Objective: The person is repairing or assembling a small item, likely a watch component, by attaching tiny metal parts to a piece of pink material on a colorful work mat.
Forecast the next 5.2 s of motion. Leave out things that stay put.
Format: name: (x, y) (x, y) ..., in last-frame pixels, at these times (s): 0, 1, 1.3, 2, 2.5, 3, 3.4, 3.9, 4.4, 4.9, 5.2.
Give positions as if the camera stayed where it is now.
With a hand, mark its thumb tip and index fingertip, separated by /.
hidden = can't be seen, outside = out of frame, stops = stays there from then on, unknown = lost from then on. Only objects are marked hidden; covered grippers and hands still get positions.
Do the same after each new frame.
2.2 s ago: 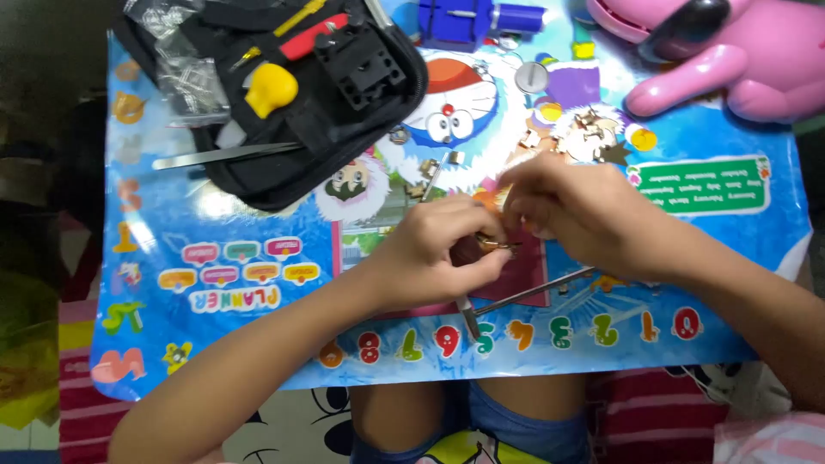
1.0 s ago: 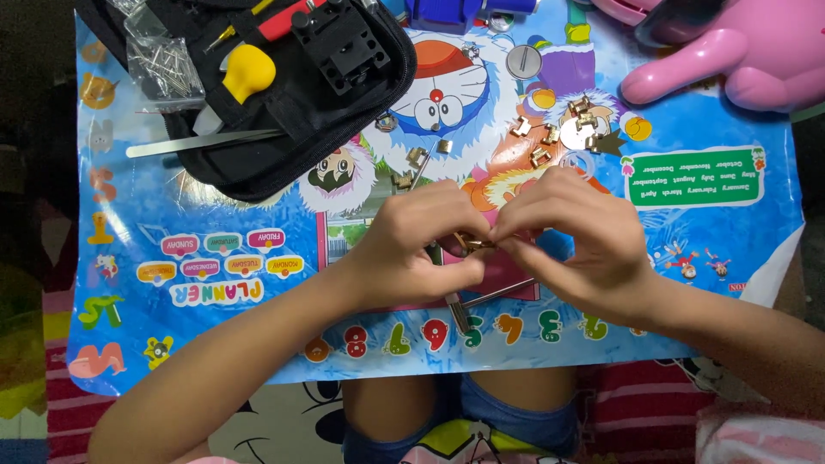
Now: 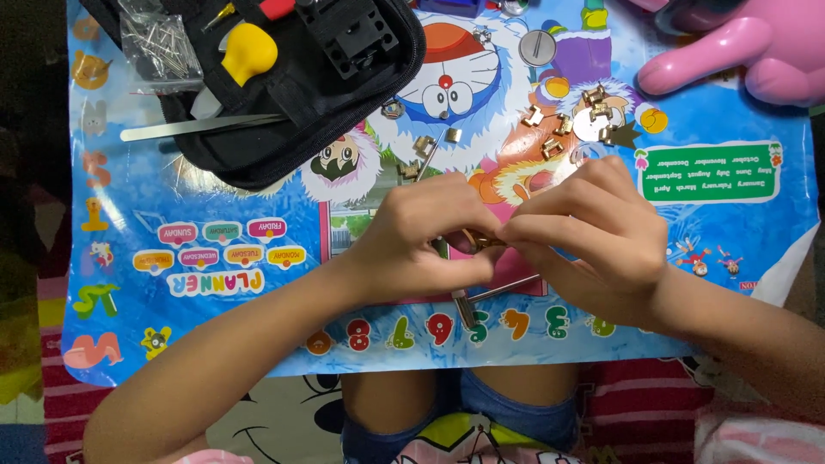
gold metal watch: (472, 241) (468, 227) (468, 227) (471, 231) (473, 229) (474, 227) (476, 221) (475, 223) (476, 229) hidden hidden
left hand: (492, 258)/(502, 241) (486, 245)/(494, 223) (491, 248)/(493, 228) (490, 253)/(496, 234) (489, 248)/(497, 225) (484, 246)/(496, 227) (489, 238)/(497, 215) (490, 240)/(499, 219) (490, 245)/(497, 234) (490, 253)/(482, 250) (493, 251)/(478, 250)
right hand: (514, 235)/(509, 230) (505, 241)/(495, 212) (509, 241)/(511, 201) (508, 245)/(525, 200) (513, 244)/(508, 219) (519, 243)/(513, 221) (513, 239)/(512, 213) (512, 240)/(517, 218) (510, 253)/(513, 222) (517, 250)/(512, 240) (504, 236)/(508, 237)

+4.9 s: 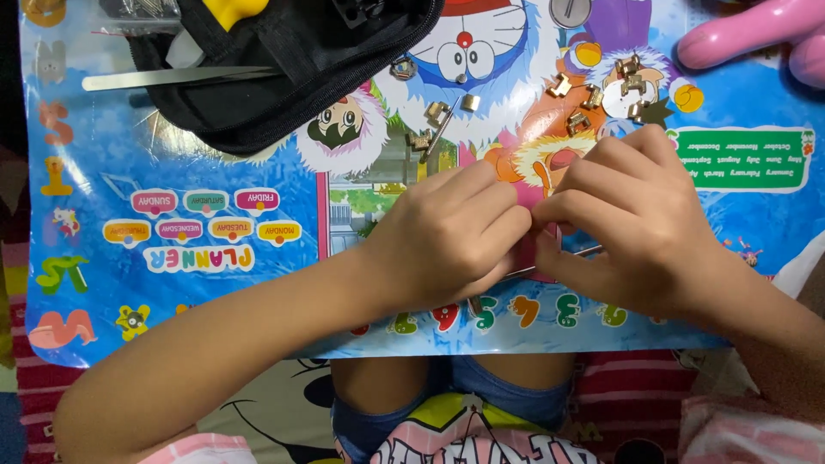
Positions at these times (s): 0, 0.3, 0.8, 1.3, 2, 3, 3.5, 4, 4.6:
left hand: (515, 233)/(509, 229) (518, 230)/(505, 229) (506, 220)/(508, 214) (496, 233)/(496, 233) (504, 216)/(491, 228) (517, 225)/(511, 211) (517, 229)/(513, 219) (520, 223)/(519, 217) (515, 217)/(515, 214)
right hand: (539, 230)/(538, 219) (526, 213)/(535, 216) (545, 212)/(536, 212) (536, 209)/(533, 216) (548, 214)/(545, 226) (551, 222)/(559, 213) (548, 224)/(551, 197) (544, 224)/(543, 206) (540, 225)/(544, 208)

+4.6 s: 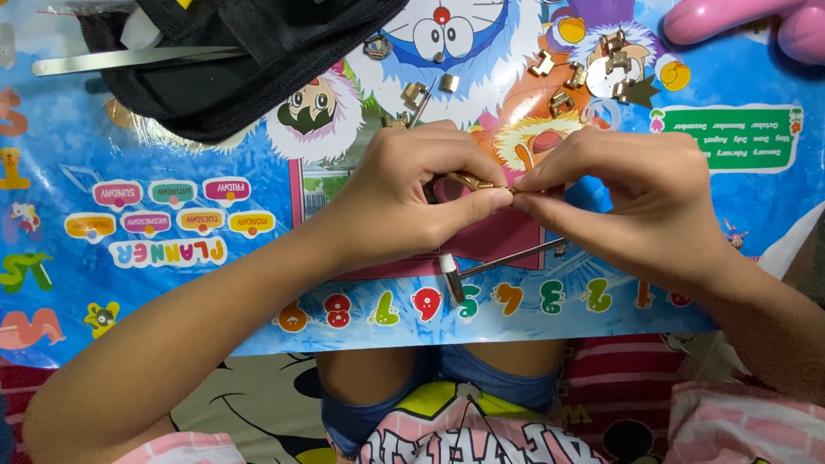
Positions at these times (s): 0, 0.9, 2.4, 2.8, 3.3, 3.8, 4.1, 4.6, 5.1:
gold metal watch: (464, 183) (464, 176) (492, 218) (474, 197) (421, 124) (415, 126) (419, 125) (425, 129) (434, 141)
left hand: (498, 200)/(499, 196) (501, 190)/(497, 180) (514, 224)/(507, 214) (503, 203)/(498, 202) (467, 119)/(455, 112) (465, 121)/(457, 110) (467, 124)/(458, 115) (471, 127)/(464, 116) (481, 140)/(472, 138)
right hand: (526, 208)/(529, 190) (536, 203)/(534, 197) (563, 159)/(557, 106) (583, 151)/(577, 104) (519, 187)/(506, 171) (541, 177)/(532, 180) (538, 177)/(541, 178) (537, 199)/(516, 199) (527, 200)/(514, 183)

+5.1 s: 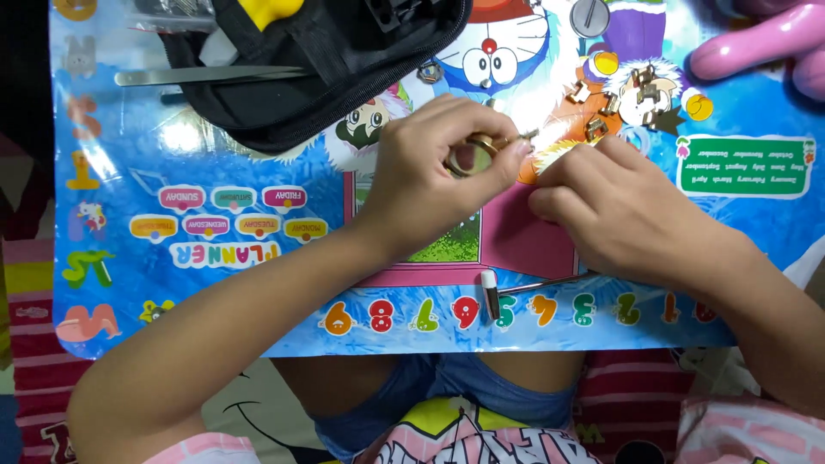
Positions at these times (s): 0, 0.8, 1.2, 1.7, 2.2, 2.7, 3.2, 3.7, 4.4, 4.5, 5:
gold metal watch: (477, 152) (521, 217) (521, 217) (525, 215) (523, 209) (521, 208) (522, 211) (518, 212) (515, 209) stops
left hand: (521, 153)/(513, 151) (538, 224)/(538, 207) (538, 221)/(534, 207) (533, 216)/(535, 209) (534, 210)/(536, 202) (532, 211)/(536, 204) (529, 212)/(535, 205) (529, 217)/(531, 210) (522, 209)/(528, 204) stops
right hand: (553, 211)/(540, 195) (563, 205)/(565, 195) (559, 206)/(565, 195) (555, 207)/(558, 197) (554, 196)/(559, 191) (554, 199)/(561, 191) (552, 198)/(560, 192) (547, 202)/(555, 195) (544, 196)/(553, 192) stops

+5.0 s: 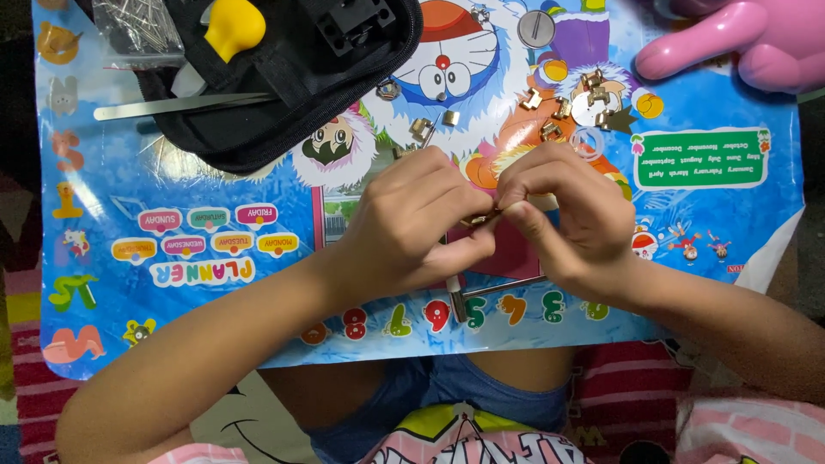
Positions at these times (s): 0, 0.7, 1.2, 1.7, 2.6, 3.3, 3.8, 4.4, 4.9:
gold metal watch: (477, 219) (470, 215) (473, 221) (480, 227) (475, 229) (474, 226) (447, 202) (449, 200) (462, 207)
left hand: (488, 220)/(484, 215) (481, 210)/(485, 208) (491, 220)/(493, 213) (491, 225)/(490, 217) (485, 231)/(479, 227) (485, 225)/(481, 221) (477, 206)/(483, 199) (486, 216)/(490, 199) (487, 230)/(497, 212)
right hand: (505, 207)/(509, 204) (516, 204)/(519, 192) (508, 210)/(503, 207) (512, 213)/(516, 207) (509, 221)/(504, 213) (502, 213)/(505, 208) (509, 203)/(479, 193) (496, 218)/(496, 196) (506, 222)/(505, 200)

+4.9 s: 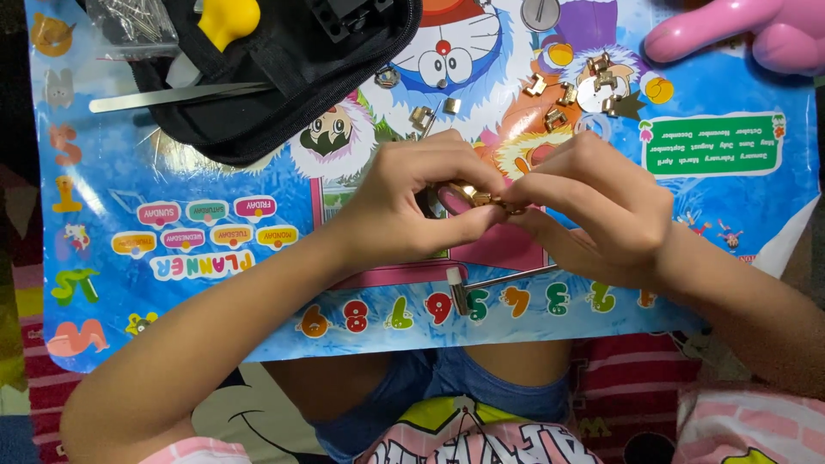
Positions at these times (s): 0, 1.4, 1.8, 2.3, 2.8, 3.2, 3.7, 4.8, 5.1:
gold metal watch: (467, 196) (471, 202) (464, 178) (449, 169) (449, 172) (445, 171) (447, 171) (441, 169) (440, 167)
small metal hammer with white tip: (499, 280) (499, 280) (489, 293) (516, 194) (535, 154) (518, 166) (522, 161) (518, 143) (513, 154)
left hand: (492, 219)/(502, 200) (499, 214)/(497, 203) (466, 169)/(470, 165) (471, 171)/(458, 164) (466, 168)/(460, 166) (469, 167)/(459, 171) (469, 167)/(459, 170) (463, 167)/(455, 171) (460, 166)/(455, 167)
right hand: (512, 211)/(510, 188) (516, 220)/(517, 177) (515, 295)/(525, 275) (548, 193)/(535, 168) (562, 159)/(557, 146) (552, 168)/(521, 139) (556, 166)/(532, 143) (560, 161)/(529, 135) (548, 158)/(533, 144)

